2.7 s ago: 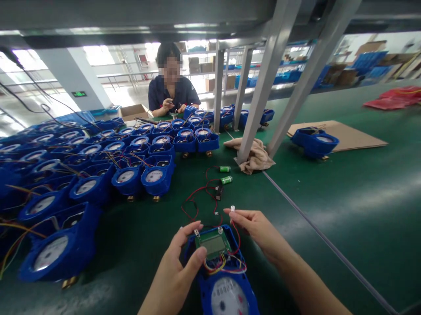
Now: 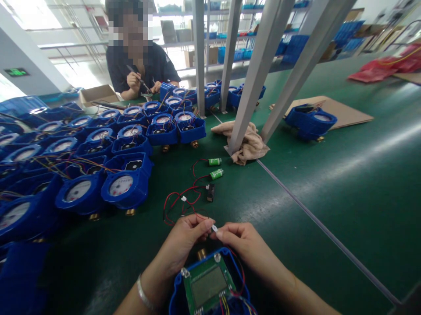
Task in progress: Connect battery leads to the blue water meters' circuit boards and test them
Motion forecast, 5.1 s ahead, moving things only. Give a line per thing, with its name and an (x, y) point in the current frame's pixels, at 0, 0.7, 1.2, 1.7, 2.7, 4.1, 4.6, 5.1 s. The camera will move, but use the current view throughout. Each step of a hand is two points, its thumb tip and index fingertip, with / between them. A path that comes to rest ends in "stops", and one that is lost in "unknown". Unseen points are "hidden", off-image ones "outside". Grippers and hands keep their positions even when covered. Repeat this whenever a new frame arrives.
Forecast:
blue water meter with green circuit board: (212, 299) (212, 303) outside outside outside outside stops
left hand: (214, 220)/(213, 226) (218, 227)/(214, 232) (192, 232)/(204, 227) (178, 287)/(189, 276) unknown
right hand: (212, 234)/(212, 244) (211, 236)/(218, 248) (222, 244)/(213, 252) (229, 264)/(216, 261) (230, 264)/(223, 268) (228, 264)/(221, 267) stops

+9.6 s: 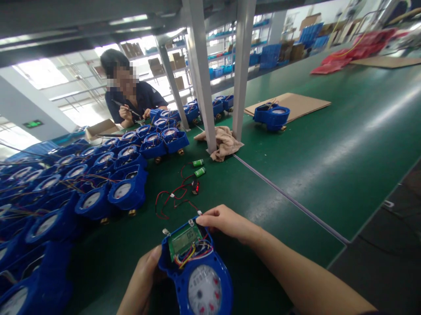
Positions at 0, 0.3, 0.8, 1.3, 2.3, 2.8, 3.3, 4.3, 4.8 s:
right hand: (195, 219)/(197, 230) (194, 219)/(196, 230) (193, 220)/(196, 230) (193, 219)/(195, 229) (195, 219)/(197, 230) (195, 219)/(197, 231) (197, 216)/(204, 233) (218, 210)/(218, 216) (218, 210)/(218, 215)

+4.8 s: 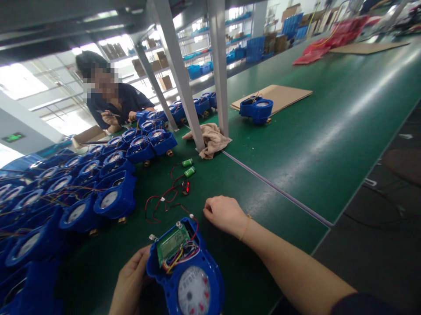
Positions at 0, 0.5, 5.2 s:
left hand: (154, 248)/(156, 246) (154, 248)/(156, 245) outside

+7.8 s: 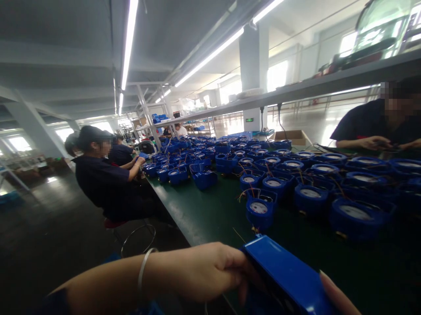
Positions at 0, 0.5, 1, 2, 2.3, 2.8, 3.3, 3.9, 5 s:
blue plastic meter housing: (286, 278) outside outside (225, 246) (239, 234) (261, 245) (262, 246) (266, 249) (275, 263)
meter body with white dial and wires: (255, 234) (255, 234) (255, 234) (275, 292) (276, 290) (279, 291) (281, 295) (282, 300) (283, 293)
left hand: (235, 285)/(266, 296) outside (246, 309)/(263, 294) (212, 210)/(216, 224) (224, 199)/(228, 213) (244, 208)/(249, 223) (247, 209)/(251, 226) (253, 212)/(255, 228) (275, 224)/(272, 239)

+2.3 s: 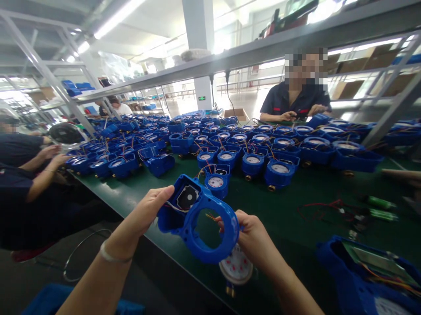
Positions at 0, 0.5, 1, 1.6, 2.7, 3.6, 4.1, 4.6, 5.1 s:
blue plastic meter housing: (197, 219) (220, 220) (221, 220) (225, 222) (233, 231) (243, 238) (241, 241) (236, 246) (235, 248)
meter body with white dial and wires: (236, 263) (238, 262) (239, 263) (240, 265) (240, 256) stops
left hand: (176, 185)/(185, 199) (202, 188)/(208, 201) (204, 189)/(210, 203) (211, 190)/(214, 204) (231, 195)/(229, 209) (228, 208)/(223, 210) (239, 215)/(238, 221) (212, 225)/(212, 239) (223, 212)/(228, 219)
right hand: (219, 221)/(218, 232) (227, 231)/(223, 228) (227, 229)/(222, 227) (228, 229)/(222, 230) (257, 217)/(252, 207) (260, 230)/(262, 214) (255, 235)/(262, 216) (252, 240)/(265, 221) (258, 231)/(261, 218)

